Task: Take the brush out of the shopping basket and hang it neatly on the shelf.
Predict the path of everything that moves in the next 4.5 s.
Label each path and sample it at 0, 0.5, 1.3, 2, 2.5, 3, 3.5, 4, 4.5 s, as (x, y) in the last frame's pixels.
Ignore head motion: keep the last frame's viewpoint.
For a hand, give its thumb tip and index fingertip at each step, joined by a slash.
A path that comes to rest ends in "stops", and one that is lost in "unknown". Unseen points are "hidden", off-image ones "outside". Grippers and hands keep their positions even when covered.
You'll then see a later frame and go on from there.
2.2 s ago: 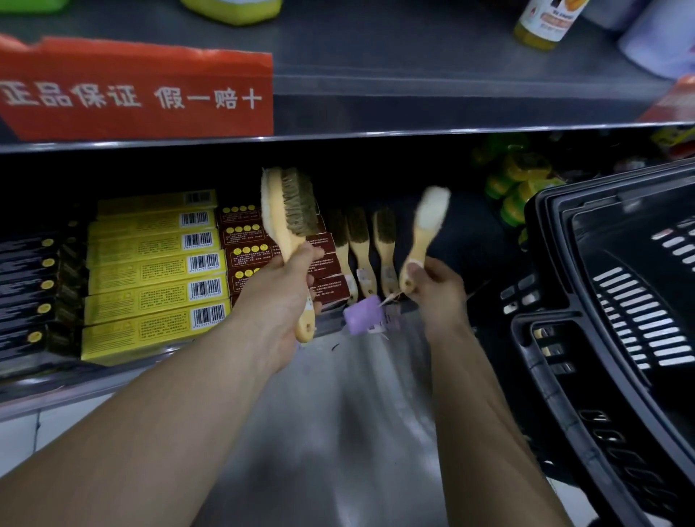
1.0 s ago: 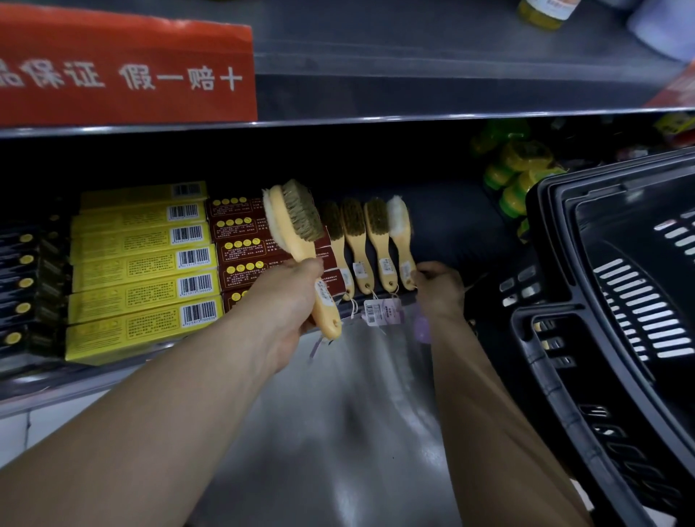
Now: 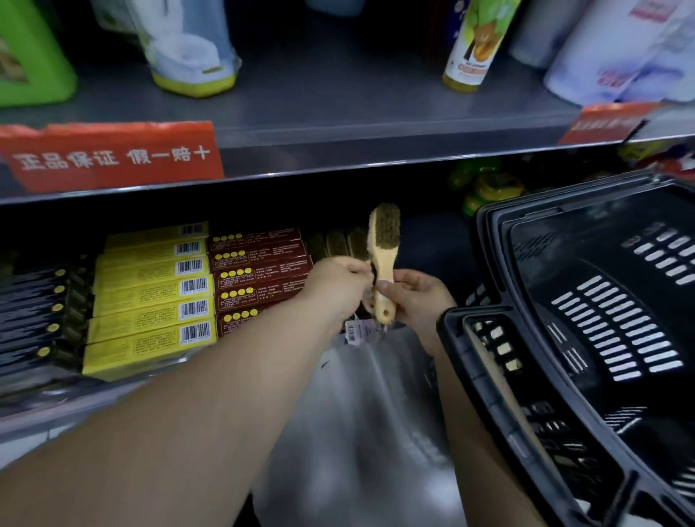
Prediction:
wooden brush with brown bristles: (383, 262) (418, 265) (403, 270) stops
wooden brush with brown bristles: hidden hidden hidden hidden hidden hidden (610, 277) (567, 250) (568, 238)
left hand: (371, 275)/(376, 269) (365, 309)/(370, 296) (370, 348)/(363, 324) (479, 233)/(476, 254) (612, 298)/(584, 306) (602, 305)/(568, 320) (614, 282)/(569, 280) (574, 260)/(592, 277) (569, 231)/(603, 263)
right hand: (380, 287)/(376, 280) (410, 280)/(418, 278) (371, 331)/(381, 329) (478, 243)/(484, 211) (565, 348)/(553, 344) (528, 372)/(521, 371) (621, 314)/(592, 312) (502, 364)/(501, 353) (515, 329)/(520, 324)

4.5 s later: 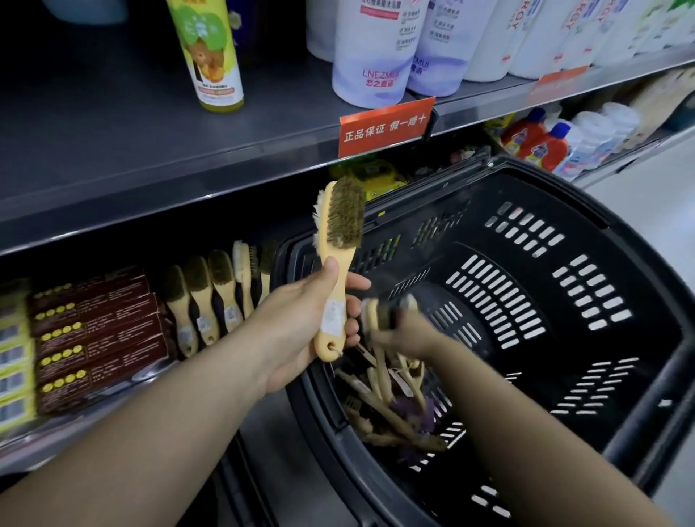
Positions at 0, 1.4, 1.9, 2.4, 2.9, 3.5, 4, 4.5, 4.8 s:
wooden brush with brown bristles: (337, 266) (419, 303) (371, 275) (341, 265) (339, 275) (312, 255) (292, 261) (279, 271) (231, 270)
wooden brush with brown bristles: (379, 342) (461, 297) (406, 272) (374, 256) (369, 263) (341, 245) (320, 242) (307, 256) (264, 255)
flat wooden brush with black bristles: hidden hidden hidden (388, 342) (411, 291) (369, 270) (349, 277) (339, 286) (300, 278)
wooden brush with brown bristles: hidden hidden hidden hidden hidden hidden hidden (366, 388) (399, 314)
left hand: (336, 259)/(374, 286) (451, 343)/(440, 301) (391, 301)/(391, 273) (367, 273)/(369, 266) (384, 285)/(379, 269) (362, 301)/(348, 263) (344, 302)/(330, 272) (329, 313)/(322, 284) (294, 310)/(278, 281)
right hand: (367, 334)/(379, 325) (438, 273)/(432, 264) unknown

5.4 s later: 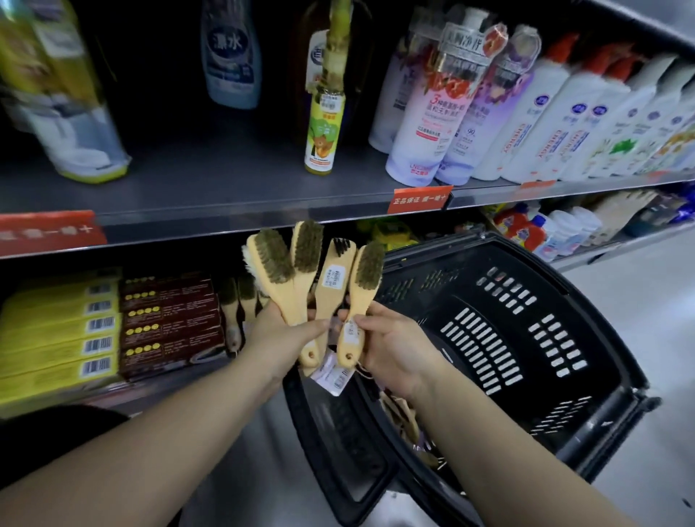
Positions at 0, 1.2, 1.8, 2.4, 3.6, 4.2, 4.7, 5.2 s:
wooden brush with brown bristles: (283, 296) (238, 321) (248, 289) (259, 287) (273, 308) (273, 314) (280, 306) (290, 306)
wooden brush with brown bristles: (304, 283) (246, 300) (261, 279) (266, 278) (282, 295) (288, 303) (328, 288) (352, 290)
flat wooden brush with black bristles: (331, 291) (275, 310) (279, 294) (286, 284) (339, 296) (335, 291) stops
wooden brush with brown bristles: (359, 304) (362, 286) (329, 306) (322, 296) stops
left hand: (329, 323)/(320, 299) (285, 333)/(267, 324) (274, 307)/(263, 300) (285, 296)/(280, 286) (293, 312)/(292, 306) (297, 318)/(291, 311) (287, 302)/(295, 309) (286, 306)/(296, 305)
right hand: (348, 320)/(331, 305) (367, 294)/(377, 295) (324, 314)/(325, 315) (322, 306)/(322, 318) (341, 311)/(331, 311) (335, 311)/(336, 307) (327, 309)/(322, 309) (352, 304)/(353, 309)

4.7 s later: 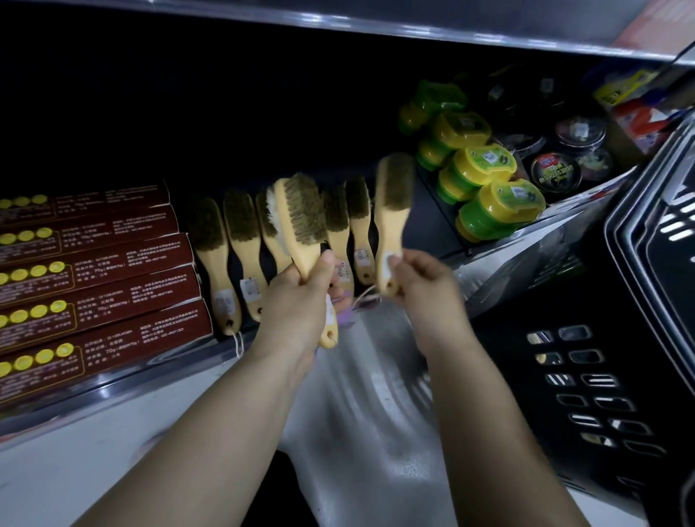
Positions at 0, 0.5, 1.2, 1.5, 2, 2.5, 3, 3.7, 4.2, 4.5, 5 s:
wooden brush with brown bristles: (307, 255) (323, 254) (457, 229) (437, 223) (428, 220) (435, 205) stops
wooden brush with brown bristles: (391, 223) (407, 223) stops
black plastic shopping basket: (614, 331) (614, 331) (614, 331) (614, 331) (614, 331) (614, 331) outside (633, 378) (659, 380) (672, 380) outside
left hand: (324, 250)/(339, 262) (321, 256)/(341, 256) (383, 302)/(374, 261) (394, 304)/(395, 296) (400, 311)/(410, 295) (390, 298)/(400, 287) outside outside/(680, 440) (694, 413)/(666, 384) (680, 395)/(650, 371) outside/(689, 366)
right hand: (388, 259)/(382, 260) (409, 246)/(406, 252) (452, 253)/(441, 253) (442, 242)/(440, 234) (431, 243)/(418, 236) (425, 255)/(429, 235) outside (623, 508)/(587, 512) (486, 382)/(495, 369) (516, 385)/(508, 383) (682, 348)/(683, 368)

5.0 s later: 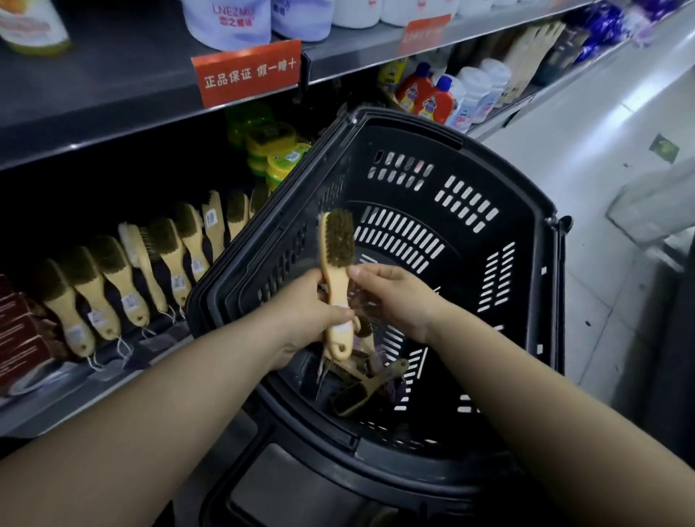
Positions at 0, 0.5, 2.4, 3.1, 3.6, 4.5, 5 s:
wooden brush with brown bristles: (338, 283) (343, 271) (305, 240) (295, 241) (305, 247) (259, 211) (265, 214)
wooden brush with brown bristles: hidden hidden (330, 259) (324, 245) (335, 250) (289, 214) (295, 216)
wooden brush with brown bristles: hidden hidden (331, 393) (371, 271) (377, 256) (316, 222) (314, 227)
left hand: (353, 314)/(353, 281) (332, 264)/(348, 273) (332, 280)/(327, 260) (331, 244)/(330, 254) (336, 246)/(346, 259) (312, 263)/(301, 230) (310, 265)/(303, 240)
right hand: (346, 272)/(338, 285) (373, 381)/(376, 348) (338, 386)/(330, 373) (364, 261)/(340, 280) (352, 250)/(350, 267) (325, 325)/(328, 318) (336, 333)/(343, 331)

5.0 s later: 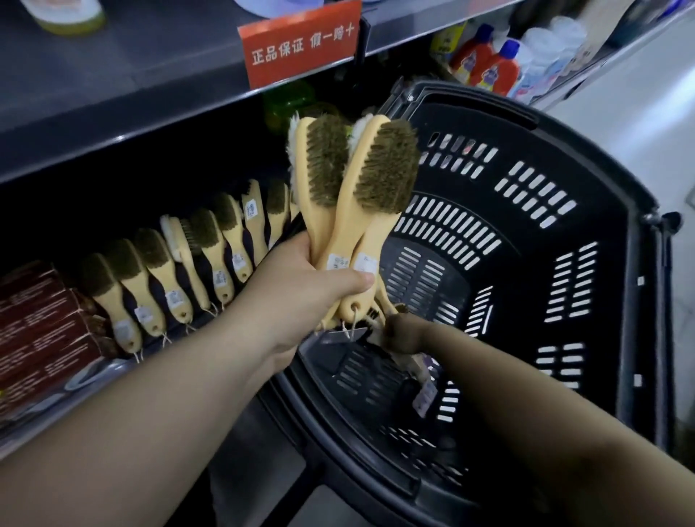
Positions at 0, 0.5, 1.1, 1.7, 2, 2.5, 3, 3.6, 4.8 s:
wooden brush with brown bristles: (319, 215) (253, 232) outside (7, 357) outside outside outside outside (37, 332)
wooden brush with brown bristles: (353, 217) (290, 227) (21, 345) (27, 338) outside outside outside outside (158, 275)
wooden brush with brown bristles: (376, 230) (330, 227) (95, 323) (82, 324) outside (15, 338) (58, 314) (123, 286) (112, 288)
flat wooden brush with black bristles: (378, 326) (398, 312) (34, 355) (138, 313) (69, 302) (35, 290) outside stops
left hand: (370, 275)/(361, 244) (338, 278)/(325, 245) (128, 360)/(102, 340) (114, 349)/(97, 342) (21, 366)/(10, 361) (38, 345)/(20, 343) (76, 326)/(56, 319) (10, 310)/(32, 321) (61, 331)/(66, 324)
right hand: (381, 335)/(387, 332) (385, 270)/(361, 280) (169, 261)/(125, 286) (210, 286)/(195, 301) (131, 288)/(148, 280) (112, 305)/(111, 294) (49, 319)/(49, 317) (141, 293)/(132, 296) (170, 276)/(177, 268)

